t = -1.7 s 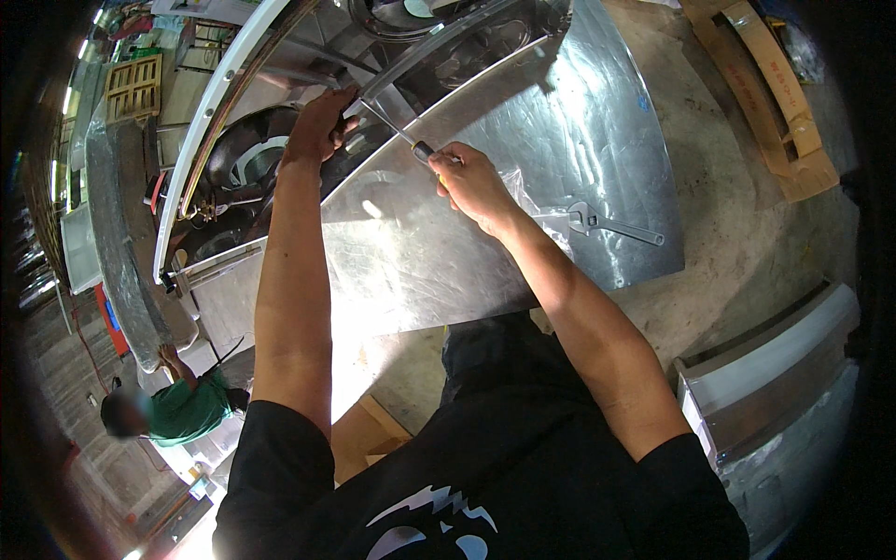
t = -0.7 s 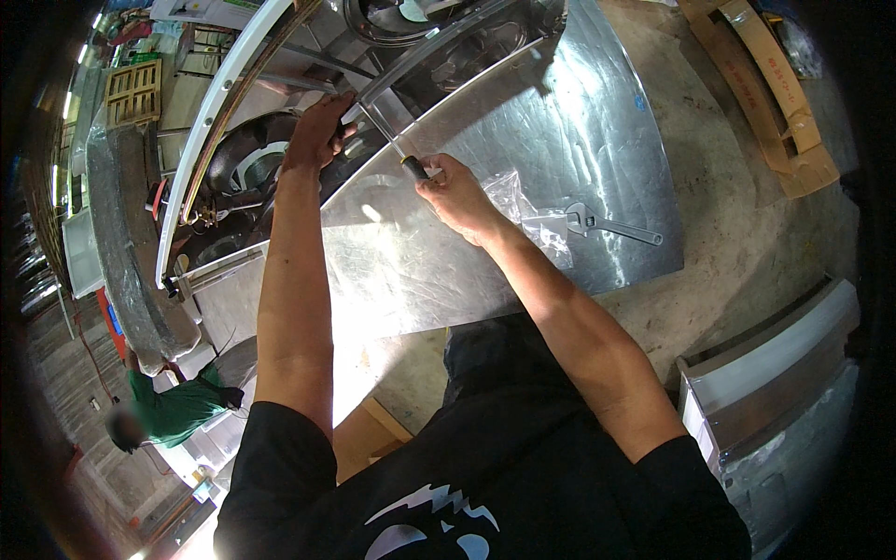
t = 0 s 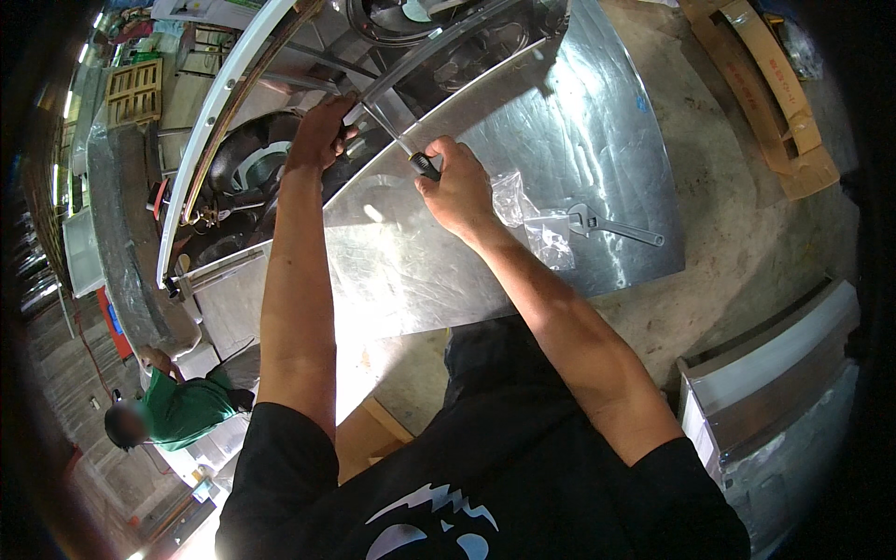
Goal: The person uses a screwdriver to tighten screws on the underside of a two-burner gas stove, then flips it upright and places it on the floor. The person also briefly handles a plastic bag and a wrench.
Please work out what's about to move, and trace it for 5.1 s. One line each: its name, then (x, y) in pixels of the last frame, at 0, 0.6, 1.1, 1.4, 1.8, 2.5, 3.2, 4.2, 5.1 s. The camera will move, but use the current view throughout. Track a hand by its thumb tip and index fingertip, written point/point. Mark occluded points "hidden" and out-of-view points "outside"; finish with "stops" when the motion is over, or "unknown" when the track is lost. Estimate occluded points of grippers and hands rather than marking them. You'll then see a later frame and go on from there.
black and yellow screwdriver: (413, 157) (424, 149) (509, 182) (600, 205) (616, 159) (603, 93) stops
left hand: (349, 92)/(354, 102) (344, 96)/(346, 101) (371, 109)/(368, 112) (485, 120)/(489, 119) (553, 92)/(550, 93) (532, 64)/(522, 53) stops
right hand: (422, 170)/(434, 155) (442, 166)/(440, 142) (508, 204)/(515, 181) (591, 226)/(606, 211) (620, 183)/(627, 165) (613, 116)/(618, 95) (613, 117)/(617, 97) (613, 113)/(619, 97) (608, 107)/(615, 116)

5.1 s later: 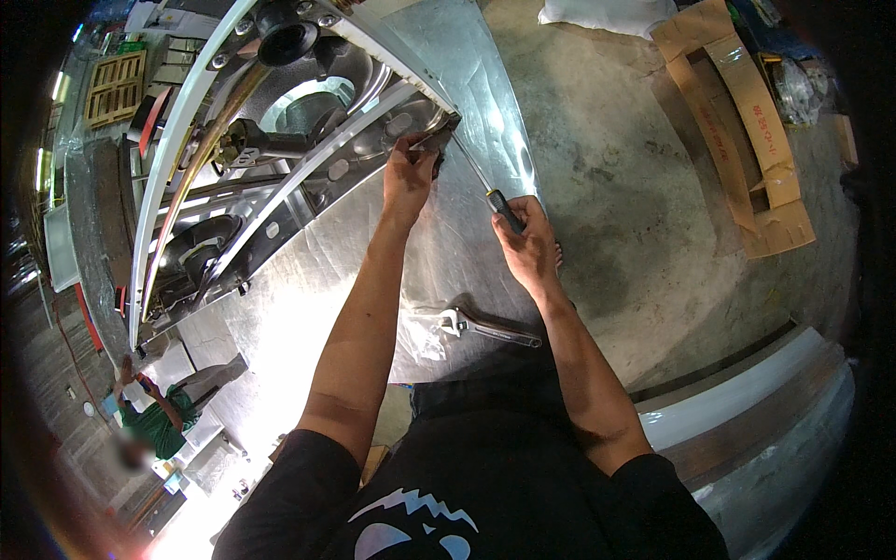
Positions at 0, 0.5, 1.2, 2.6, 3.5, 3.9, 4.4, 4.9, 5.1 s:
black and yellow screwdriver: (490, 193) (483, 194) (485, 194) (506, 213) (500, 201) (497, 200) stops
left hand: (432, 150)/(426, 138) (432, 151)/(426, 138) (434, 152)/(429, 140) (451, 132)/(448, 125) (448, 131)/(451, 127) (455, 133)/(448, 129) stops
right hand: (492, 213)/(508, 213) (486, 223)/(504, 208) (489, 208)/(497, 209) (514, 236)/(517, 227) (507, 223)/(514, 218) (504, 224)/(511, 213) (497, 223)/(505, 212) stops

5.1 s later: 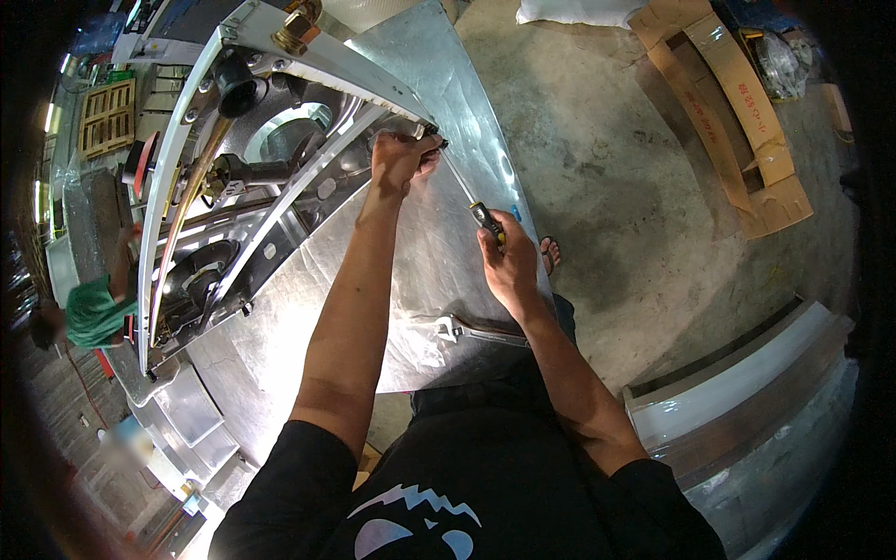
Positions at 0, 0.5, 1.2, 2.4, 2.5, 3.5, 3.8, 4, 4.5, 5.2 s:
right hand: (481, 226)/(488, 217) (485, 225)/(498, 222) (497, 219)/(508, 211) (511, 232)/(504, 242) (510, 232)/(503, 244) (522, 220)/(509, 231) (507, 230)/(515, 226) (510, 222)/(503, 233) (488, 235)/(498, 222) (492, 238)/(500, 224)

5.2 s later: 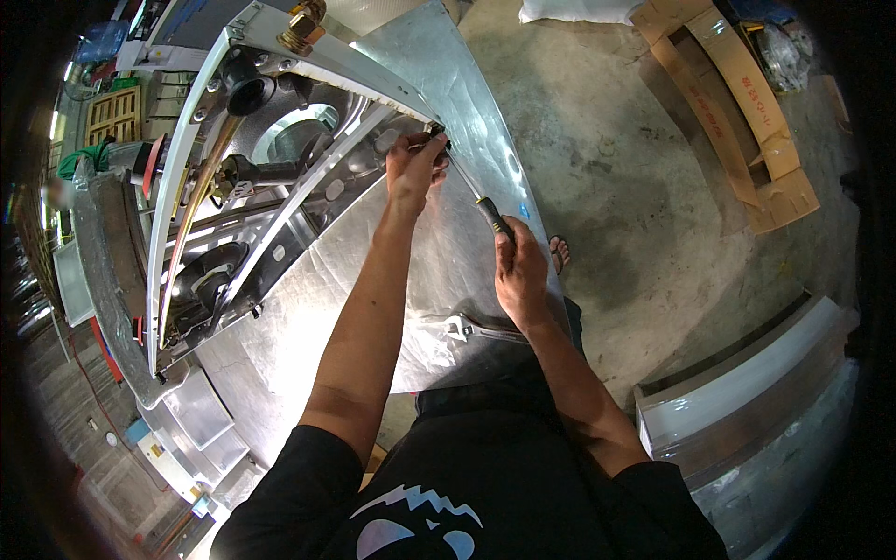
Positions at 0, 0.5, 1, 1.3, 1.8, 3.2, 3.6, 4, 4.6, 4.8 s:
black and yellow screwdriver: (480, 200) (480, 200) (482, 199) (481, 199) (482, 198) (488, 189) stops
right hand: (500, 236)/(508, 222) (498, 237)/(508, 221) (499, 237)/(508, 221) (498, 238)/(510, 220) (497, 238)/(511, 216) (511, 207)/(510, 213) (508, 209)/(518, 207) (513, 214)/(520, 205) (522, 218)/(530, 211) (520, 213)/(527, 220)

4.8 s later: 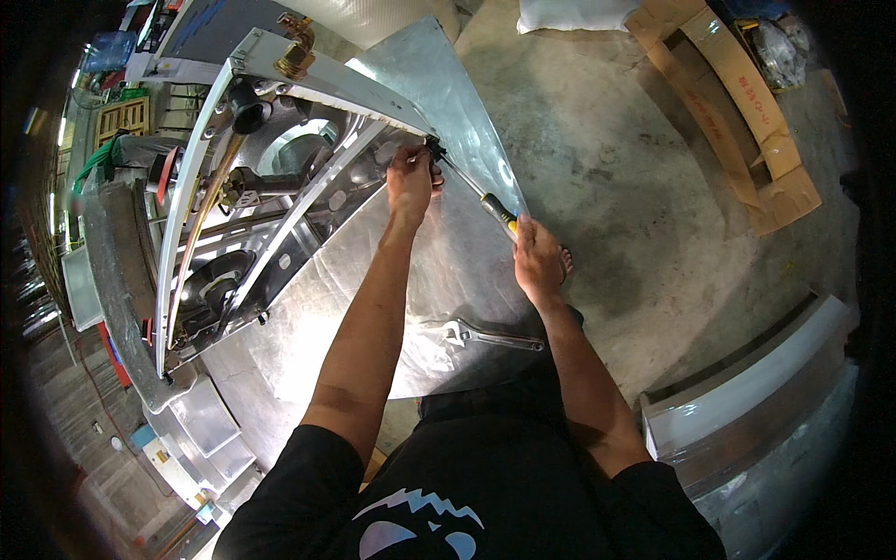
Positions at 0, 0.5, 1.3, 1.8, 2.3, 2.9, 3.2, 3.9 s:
black and yellow screwdriver: (484, 196) (482, 197) (471, 205) (475, 205) (474, 204) (479, 249) (382, 280) (398, 281)
left hand: (425, 151)/(426, 150) (427, 155)/(427, 150) (427, 155)/(427, 148) (430, 154)/(427, 153) (430, 151)/(429, 149) (407, 169)/(405, 159) (337, 259)/(344, 254) (296, 228)/(302, 227)
right hand: (514, 220)/(523, 227) (505, 220)/(510, 222) (472, 230)/(487, 227) (494, 212)/(484, 229) (493, 207)/(479, 229) (482, 259)/(490, 272) (397, 294)/(402, 298) (410, 296)/(415, 301)

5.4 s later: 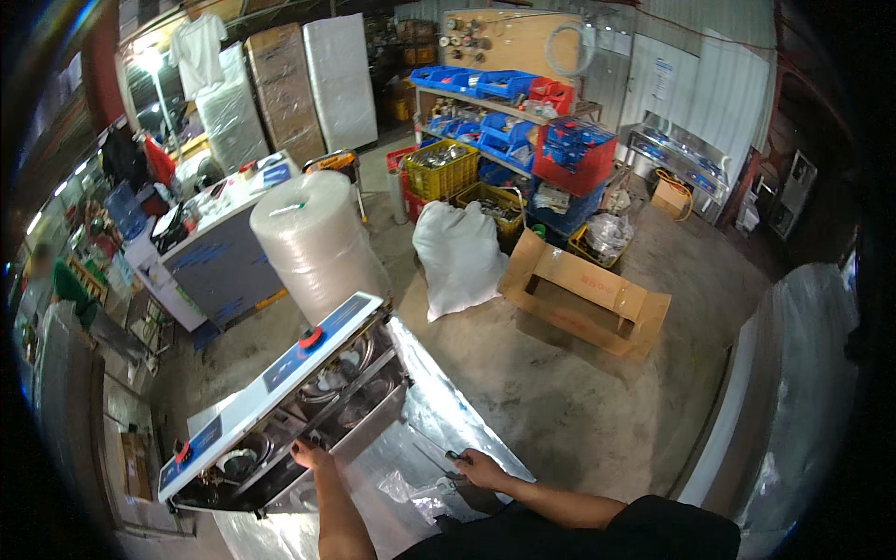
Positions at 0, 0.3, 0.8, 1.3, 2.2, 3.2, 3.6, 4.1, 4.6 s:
black and yellow screwdriver: (447, 454) (473, 448) (525, 422) (563, 401) (583, 304) (564, 315) (567, 317) (558, 271) (604, 293)
long open cardboard box: (584, 297) (584, 297) (584, 297) (584, 297) (584, 297) (582, 298) (593, 302) (594, 301) (619, 335)
left hand: (293, 435)/(295, 435) (298, 453)/(311, 456) (465, 455)/(468, 465) (554, 413)/(548, 419) (518, 293)/(514, 299) (523, 254)/(520, 257) (565, 256)/(564, 254) (570, 247)/(571, 247) (556, 257)/(557, 261)
right hand: (453, 463)/(457, 463) (479, 457)/(482, 461) (522, 438)/(524, 437) (557, 413)/(561, 421) (582, 306)/(586, 309) (558, 312)/(561, 320) (560, 314)/(563, 320) (551, 264)/(554, 270) (595, 290)/(600, 297)

